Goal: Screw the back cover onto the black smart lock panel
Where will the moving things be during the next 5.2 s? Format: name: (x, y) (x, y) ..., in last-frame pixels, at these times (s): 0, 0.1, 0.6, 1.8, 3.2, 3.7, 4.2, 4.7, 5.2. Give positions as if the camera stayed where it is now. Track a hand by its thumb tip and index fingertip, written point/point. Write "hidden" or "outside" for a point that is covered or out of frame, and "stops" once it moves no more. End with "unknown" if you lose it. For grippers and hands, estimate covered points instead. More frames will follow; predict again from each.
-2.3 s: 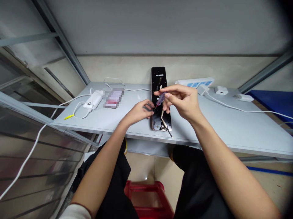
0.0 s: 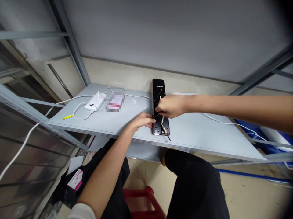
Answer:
left hand: (157, 122)/(157, 122) (157, 122)/(157, 122) (156, 122)/(156, 121) (156, 122)/(158, 121) (157, 122)/(158, 121) (157, 122)/(158, 122) (158, 122)/(158, 122) (155, 121)/(153, 116) (154, 117)/(156, 117)
right hand: (163, 113)/(164, 116) (163, 112)/(162, 116) (163, 112)/(162, 111) (162, 110)/(158, 109) (159, 107)/(170, 110) unknown

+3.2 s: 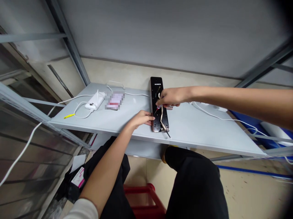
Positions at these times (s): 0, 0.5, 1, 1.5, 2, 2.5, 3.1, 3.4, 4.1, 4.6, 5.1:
purple and red screwdriver: (158, 107) (159, 107) (159, 107) (159, 108) (160, 107) (173, 96) (179, 107) (179, 108) (181, 109) stops
small black screw: hidden hidden hidden hidden hidden (144, 108) (138, 113) stops
left hand: (155, 120)/(156, 119) (155, 119)/(156, 119) (156, 120)/(156, 119) (154, 119)/(151, 114) (152, 115)/(154, 115) (149, 108)/(145, 108) (140, 114)/(136, 114) (140, 113)/(138, 114) (140, 113)/(138, 113) (139, 113)/(138, 114) (137, 113)/(139, 113)

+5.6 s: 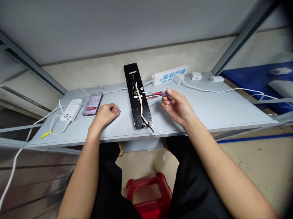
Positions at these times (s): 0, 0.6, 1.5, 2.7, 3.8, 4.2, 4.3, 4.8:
purple and red screwdriver: (160, 94) (161, 94) (161, 94) (162, 94) (162, 95) (162, 95) (161, 95) (167, 92)
left hand: (117, 114)/(119, 113) (115, 112)/(118, 113) (114, 114)/(115, 115) (117, 113)/(118, 113) (117, 112)/(119, 112) (118, 112)/(119, 113) (117, 112)/(119, 113) (120, 107)/(119, 111)

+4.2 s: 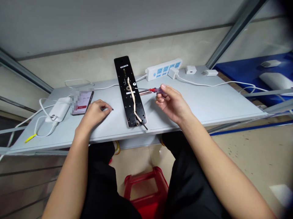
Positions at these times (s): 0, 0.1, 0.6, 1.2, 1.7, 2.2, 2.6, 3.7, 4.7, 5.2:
purple and red screwdriver: (154, 90) (154, 90) (160, 86) (152, 93) (150, 95) (150, 93) (144, 93) (140, 95) (136, 95) (140, 95)
left hand: (110, 110)/(112, 111) (109, 110)/(111, 111) (112, 105)/(110, 109) (137, 108)/(135, 94) (137, 109)/(135, 97) (137, 110)/(137, 98) stops
right hand: (159, 84)/(164, 92) (160, 84)/(164, 92) (163, 84)/(164, 83) (150, 93)/(152, 86) (149, 94)/(151, 86) (147, 94)/(154, 81) (148, 88)/(148, 82) (142, 92)/(141, 88) (138, 91)/(138, 85) (142, 85)/(150, 82)

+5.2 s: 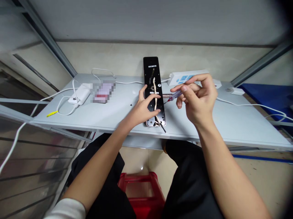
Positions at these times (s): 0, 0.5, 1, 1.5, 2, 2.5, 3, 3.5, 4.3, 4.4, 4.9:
purple and red screwdriver: (173, 97) (173, 96) (172, 97) (174, 97) (175, 96) (174, 97) (176, 96) (185, 88) (172, 85) (172, 83) (171, 82)
left hand: (157, 111)/(160, 100) (157, 111)/(160, 100) (157, 111)/(160, 100) (157, 111)/(160, 99) (157, 111)/(161, 101) (158, 107)/(161, 105) (159, 106)/(161, 105) (157, 102)/(158, 103) (123, 103)/(126, 105) (123, 105)/(126, 106) (124, 107)/(128, 106)
right hand: (181, 87)/(187, 86) (184, 89)/(179, 89) (178, 91)/(180, 90) (180, 88)/(186, 88) (186, 89)/(179, 87) (179, 91)/(181, 89) (187, 88)/(177, 87) (204, 79)/(198, 75) (183, 75)/(179, 72) (182, 74)/(178, 71) (180, 73)/(175, 71)

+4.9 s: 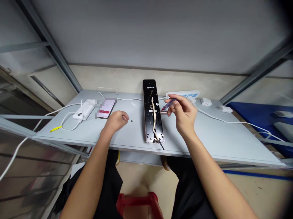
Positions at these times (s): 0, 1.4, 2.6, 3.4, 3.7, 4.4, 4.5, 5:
left hand: (125, 122)/(128, 122) (127, 123)/(130, 122) (150, 117)/(153, 111) (154, 121)/(156, 111) stops
right hand: (174, 100)/(170, 97) (169, 101)/(172, 100) (167, 99)/(167, 99) (168, 97)/(170, 98) (168, 98)/(167, 98) (165, 99)/(162, 99) (167, 98)/(162, 99) (170, 96)/(165, 96)

